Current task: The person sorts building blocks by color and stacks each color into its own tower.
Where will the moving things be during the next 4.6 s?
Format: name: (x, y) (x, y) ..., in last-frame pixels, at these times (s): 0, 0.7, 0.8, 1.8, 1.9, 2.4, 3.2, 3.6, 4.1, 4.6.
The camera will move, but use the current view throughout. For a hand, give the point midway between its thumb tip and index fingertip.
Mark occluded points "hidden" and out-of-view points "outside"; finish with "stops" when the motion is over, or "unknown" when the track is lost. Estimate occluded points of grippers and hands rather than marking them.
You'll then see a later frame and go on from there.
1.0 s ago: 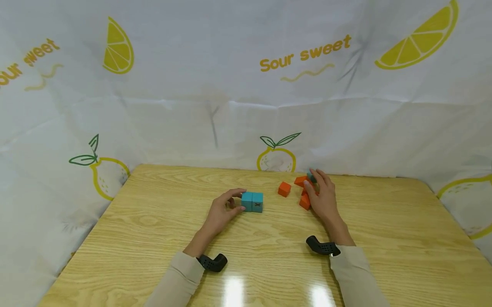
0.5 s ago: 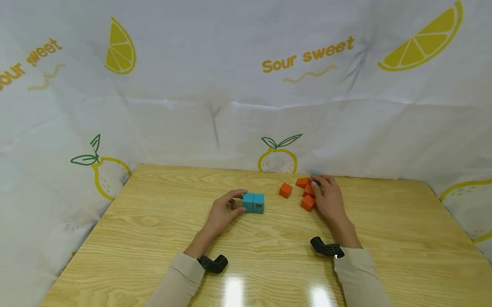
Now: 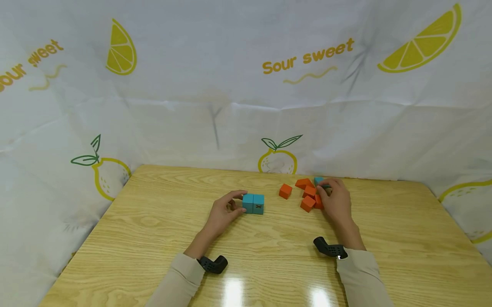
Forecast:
blue triangular block: (321, 182) (323, 186) (323, 186) (330, 183) (330, 181) (324, 176) (306, 176) (295, 178) (282, 182) (270, 184)
right hand: (325, 187) (332, 185) (335, 185) (341, 183) (340, 181) (332, 175) (312, 175) (301, 179) (288, 182) (276, 185)

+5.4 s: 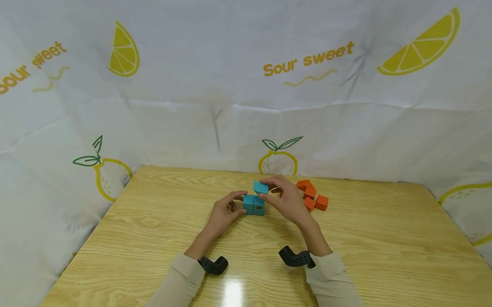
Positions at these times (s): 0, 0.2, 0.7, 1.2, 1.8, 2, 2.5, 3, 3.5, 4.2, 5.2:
blue triangular block: (261, 188) (260, 189) (256, 192) (254, 195) stops
right hand: (265, 190) (264, 191) (261, 191) (259, 193) (256, 195) (256, 196) (256, 196) (256, 196) (256, 196) (275, 196) (326, 215)

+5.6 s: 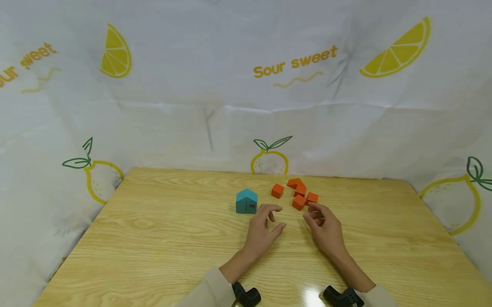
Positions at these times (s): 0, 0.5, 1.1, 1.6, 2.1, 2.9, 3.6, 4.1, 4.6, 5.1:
orange cube: (298, 202) (298, 202) (298, 202) (297, 202) (296, 206) (296, 209) (286, 216) (281, 219) stops
left hand: (291, 218) (296, 208) (298, 206) (297, 205) (298, 206) (297, 208) (288, 217) (283, 219) stops
right hand: (313, 211) (309, 209) (309, 207) (308, 206) (306, 207) (305, 209) (296, 217) (290, 221) stops

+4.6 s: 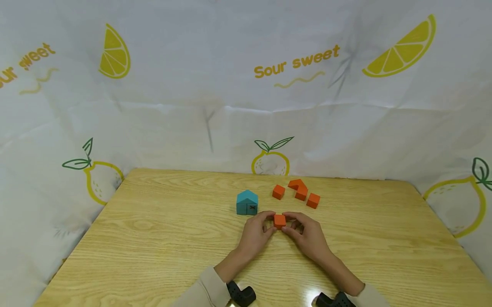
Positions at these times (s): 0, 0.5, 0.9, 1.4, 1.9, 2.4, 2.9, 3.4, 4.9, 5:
orange cube: (313, 200) (313, 200) (313, 200) (313, 200) (313, 200) (312, 200) (313, 200) (312, 202) (301, 209) (299, 210)
right hand: (289, 223) (289, 223) (293, 217) (323, 200) (324, 201) (323, 202) (322, 201) (322, 203) (311, 211) (310, 212)

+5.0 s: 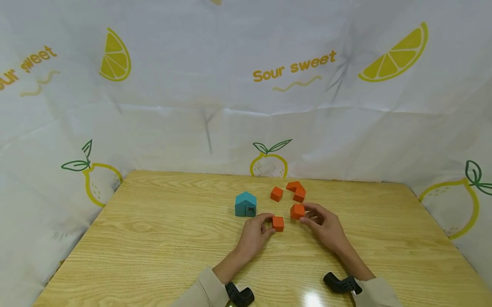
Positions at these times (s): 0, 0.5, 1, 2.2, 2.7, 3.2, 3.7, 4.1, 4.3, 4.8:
orange cube: (298, 211) (292, 219) (291, 221) stops
right hand: (308, 214) (303, 219) (299, 223) (298, 225) (297, 225) (298, 225) (303, 216) (312, 202) (311, 199) (309, 196)

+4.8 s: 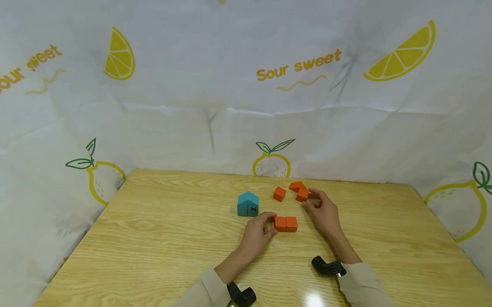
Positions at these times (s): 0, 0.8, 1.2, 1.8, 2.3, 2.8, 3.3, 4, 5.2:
orange cube: (302, 195) (302, 195) (300, 199) (300, 201) (299, 203) (295, 208) (290, 213) (284, 218) (282, 219)
right hand: (312, 196) (312, 198) (310, 200) (310, 202) (309, 206) (305, 211) (301, 216) (295, 221) (293, 221)

